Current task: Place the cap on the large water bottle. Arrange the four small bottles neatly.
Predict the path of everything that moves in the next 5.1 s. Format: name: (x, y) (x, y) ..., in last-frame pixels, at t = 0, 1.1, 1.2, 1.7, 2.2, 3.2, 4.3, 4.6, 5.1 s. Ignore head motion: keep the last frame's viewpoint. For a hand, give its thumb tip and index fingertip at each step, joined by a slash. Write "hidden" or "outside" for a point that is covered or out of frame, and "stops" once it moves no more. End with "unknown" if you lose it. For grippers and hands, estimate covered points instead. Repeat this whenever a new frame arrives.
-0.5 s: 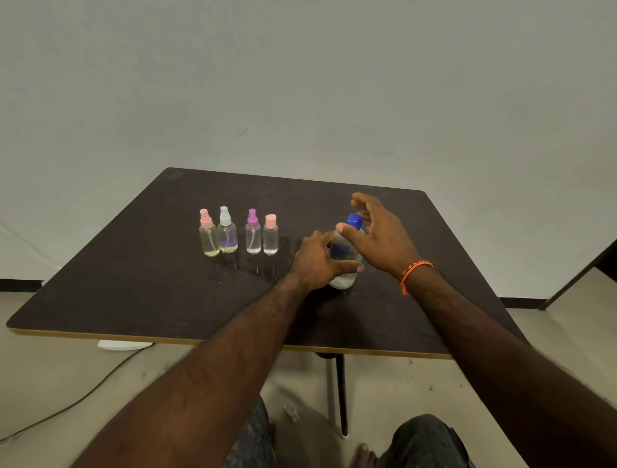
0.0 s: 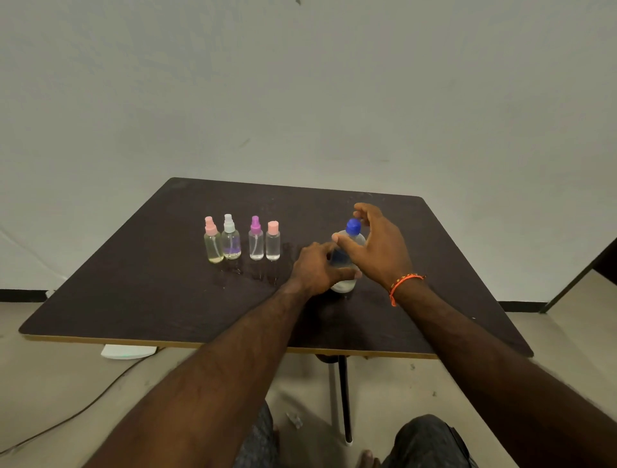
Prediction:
small pink-topped spray bottle with yellowish liquid: (213, 243) (213, 243) (213, 243) (213, 243) (213, 242) (217, 241) (231, 192) stops
small white-topped spray bottle: (230, 240) (230, 240) (230, 240) (230, 240) (230, 240) (235, 239) (244, 192) stops
small purple-topped spray bottle: (255, 241) (255, 241) (255, 241) (255, 241) (255, 240) (248, 239) (255, 191) stops
small clear bottle with flat pink cap: (273, 242) (273, 242) (273, 242) (273, 241) (269, 242) (264, 241) (265, 193) stops
left hand: (361, 274)/(344, 256) (264, 259)/(255, 247) (265, 256)/(256, 243) (250, 257)/(239, 255) (226, 257)/(219, 233) (229, 255)/(229, 240) (240, 203)/(239, 194) (243, 203)/(237, 186) (241, 220)/(213, 189)
right hand: (337, 234)/(355, 207) (274, 257)/(287, 228) (279, 256)/(283, 226) (270, 258)/(281, 228) (258, 257)/(270, 236) (250, 253)/(262, 237) (255, 202)/(258, 194) (257, 204)/(264, 189) (257, 225)/(263, 192)

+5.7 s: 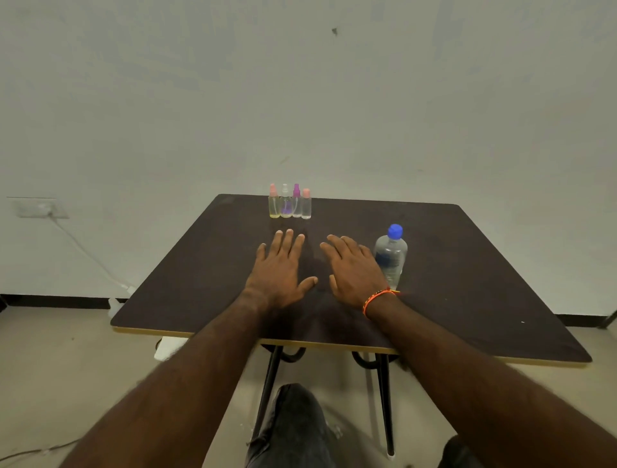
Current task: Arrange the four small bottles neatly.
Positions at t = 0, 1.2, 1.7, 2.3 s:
large clear water bottle with blue cap: (389, 258) (388, 243) (402, 203) (408, 208)
left hand: (316, 274)/(298, 233) (391, 255)/(383, 225) (403, 212)/(395, 191) (409, 229)/(390, 201)
right hand: (332, 276)/(325, 243) (387, 254)/(397, 234) (403, 210)/(408, 193) (408, 216)/(424, 198)

